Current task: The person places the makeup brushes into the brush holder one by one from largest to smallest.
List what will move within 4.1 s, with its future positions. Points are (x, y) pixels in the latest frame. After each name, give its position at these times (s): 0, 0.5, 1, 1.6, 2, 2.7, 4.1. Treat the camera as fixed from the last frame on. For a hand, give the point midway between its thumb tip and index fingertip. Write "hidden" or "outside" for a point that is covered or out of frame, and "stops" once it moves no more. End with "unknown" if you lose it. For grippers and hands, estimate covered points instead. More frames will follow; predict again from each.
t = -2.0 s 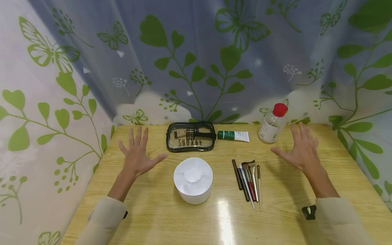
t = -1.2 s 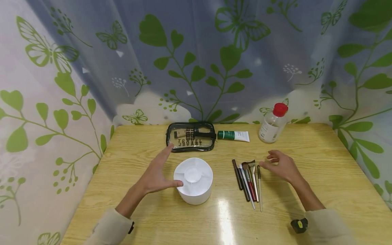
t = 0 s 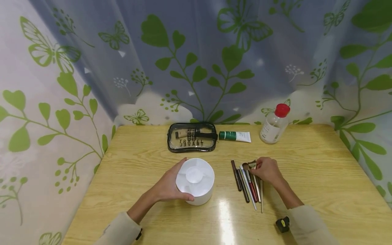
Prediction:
wide gold makeup brush: (256, 181) (258, 176) (252, 166) (223, 153) (204, 145) (195, 158) (197, 159)
right hand: (251, 166) (253, 162) (248, 150) (226, 140) (210, 136) (197, 151) (224, 154)

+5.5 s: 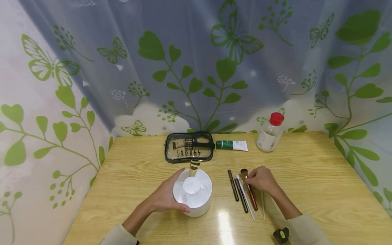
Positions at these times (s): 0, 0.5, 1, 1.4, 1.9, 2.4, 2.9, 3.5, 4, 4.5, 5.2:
red-handled powder brush: (251, 190) (244, 176) (223, 166) (211, 166) (207, 174) (205, 179) (187, 170) stops
right hand: (244, 178) (240, 164) (225, 155) (214, 157) (211, 167) (206, 174) (217, 171) (241, 168) (234, 170) (227, 168) (228, 172)

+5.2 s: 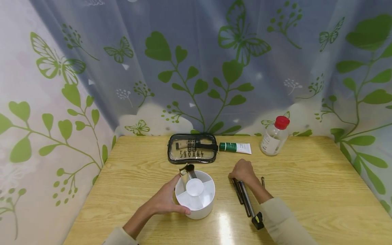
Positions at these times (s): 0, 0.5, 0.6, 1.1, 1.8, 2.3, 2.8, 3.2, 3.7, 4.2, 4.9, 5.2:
short dark brown brush: (238, 190) (236, 189) (235, 188) (232, 182) (217, 177) (210, 187) stops
right hand: (231, 175) (228, 172) (228, 170) (229, 163) (221, 161) (214, 173) (211, 179) (216, 177) (234, 173) (239, 182) (238, 186) (238, 186)

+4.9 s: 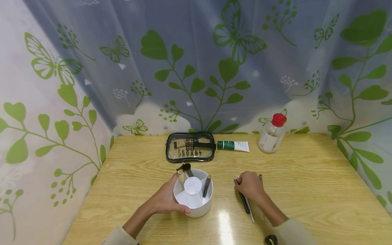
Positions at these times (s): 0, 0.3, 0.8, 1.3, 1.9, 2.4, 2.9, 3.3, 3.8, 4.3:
slim black-brown brush: (243, 197) (241, 196) (239, 191) (228, 180) (217, 176) (209, 186) (208, 190) stops
right hand: (236, 184) (236, 184) (234, 177) (228, 166) (220, 164) (214, 176) (210, 181) (215, 182) (241, 172) (255, 171)

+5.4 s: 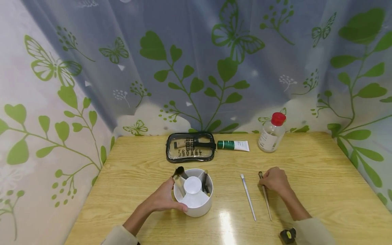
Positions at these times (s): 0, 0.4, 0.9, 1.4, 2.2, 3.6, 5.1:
thin cream brush with brown tip: (266, 196) (258, 186) (237, 178) (220, 172) (208, 187) (208, 191) (208, 191)
right hand: (260, 180) (254, 169) (238, 163) (226, 161) (212, 178) (232, 178) (243, 183)

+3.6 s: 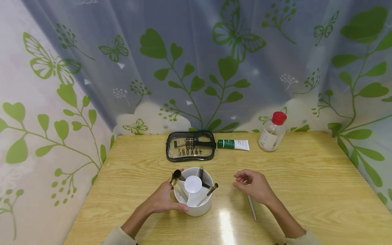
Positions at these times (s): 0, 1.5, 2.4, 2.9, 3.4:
thin white makeup brush: (252, 206) (250, 196) (240, 188) (232, 180) (218, 181)
right hand: (232, 178) (244, 182) (236, 172) (234, 166) (224, 169)

